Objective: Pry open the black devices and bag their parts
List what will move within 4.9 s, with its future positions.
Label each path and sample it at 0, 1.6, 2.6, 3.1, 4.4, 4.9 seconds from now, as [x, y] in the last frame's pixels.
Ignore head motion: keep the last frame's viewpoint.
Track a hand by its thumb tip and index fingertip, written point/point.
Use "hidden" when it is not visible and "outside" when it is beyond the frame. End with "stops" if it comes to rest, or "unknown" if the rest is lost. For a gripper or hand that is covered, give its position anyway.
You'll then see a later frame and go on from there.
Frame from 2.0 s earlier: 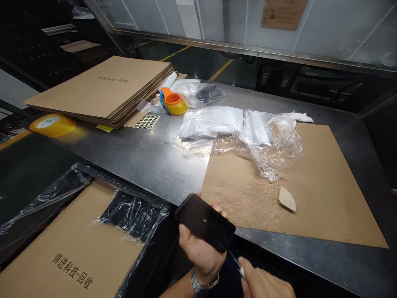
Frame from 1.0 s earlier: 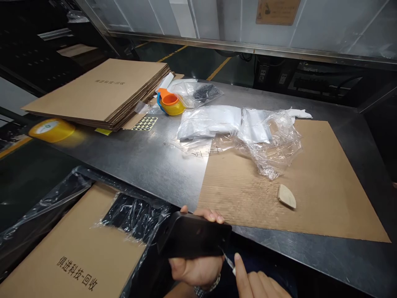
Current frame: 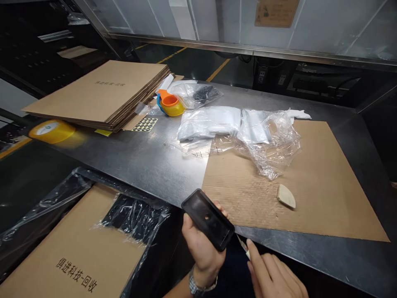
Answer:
black plastic device shell: [208, 219] [220, 221] [227, 221] [244, 232] [252, 261] [248, 255]
cream-handled craft knife: [247, 252] [263, 258] [251, 291] [257, 259] [276, 227] [286, 215]
left hand: [189, 209]/[207, 196] [207, 204]/[228, 209] [215, 204]/[236, 213] [240, 208]/[255, 228] [247, 225]/[267, 268] [244, 221]/[263, 253]
right hand: [255, 259]/[249, 240] [262, 261]/[253, 241] [247, 281]/outside [249, 259]/[255, 269] [262, 222]/[262, 235] [270, 213]/[273, 228]

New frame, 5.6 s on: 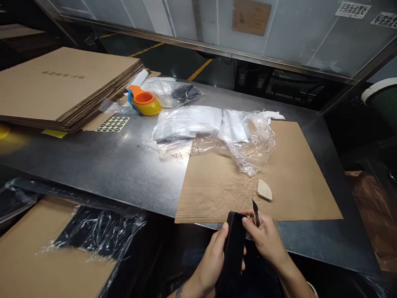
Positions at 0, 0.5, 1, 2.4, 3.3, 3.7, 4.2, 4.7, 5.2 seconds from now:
black plastic device shell: [233, 251] [227, 254] [223, 237] [228, 249] [227, 249] [227, 250] [228, 251] [228, 251] [229, 254]
cream-handled craft knife: [256, 215] [266, 220] hidden [244, 240] [242, 227] [243, 239] [243, 237] [242, 227] [254, 235]
left hand: [225, 218]/[241, 238] [227, 217]/[242, 235] [219, 220]/[219, 204] [229, 240]/[222, 221] [230, 238]/[221, 221] [229, 241]/[222, 223] [231, 244]/[225, 224] [232, 243]/[229, 227] [232, 247]/[231, 231]
right hand: [241, 219]/[239, 217] [250, 229]/[244, 229] unknown

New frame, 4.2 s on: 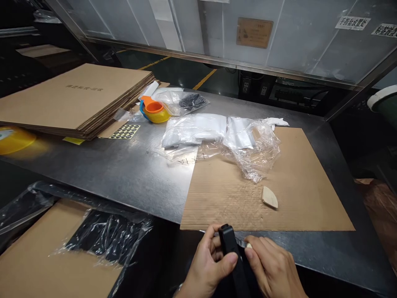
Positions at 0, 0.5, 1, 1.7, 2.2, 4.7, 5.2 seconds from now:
black plastic device shell: [234, 261] [234, 261] [235, 264] [234, 262] [234, 264] hidden [240, 182]
cream-handled craft knife: [248, 247] [248, 236] [260, 245] [257, 244] [262, 240] hidden hidden
left hand: [237, 254]/[230, 233] [238, 253]/[234, 235] [238, 257]/[237, 240] [245, 263]/[235, 235] [241, 257]/[233, 238] unknown
right hand: [250, 250]/[245, 250] [250, 238]/[249, 252] [241, 248]/[240, 251] [242, 249]/[250, 258] [243, 245]/[245, 252] [272, 170]/[267, 170] [244, 148]/[246, 149]

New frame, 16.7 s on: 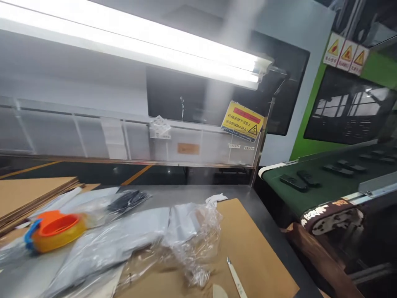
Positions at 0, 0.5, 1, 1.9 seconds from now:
beige wedge-shaped pad: [220, 292] [222, 297] outside outside
black plastic device shell: [293, 183] [287, 182] [273, 221] outside

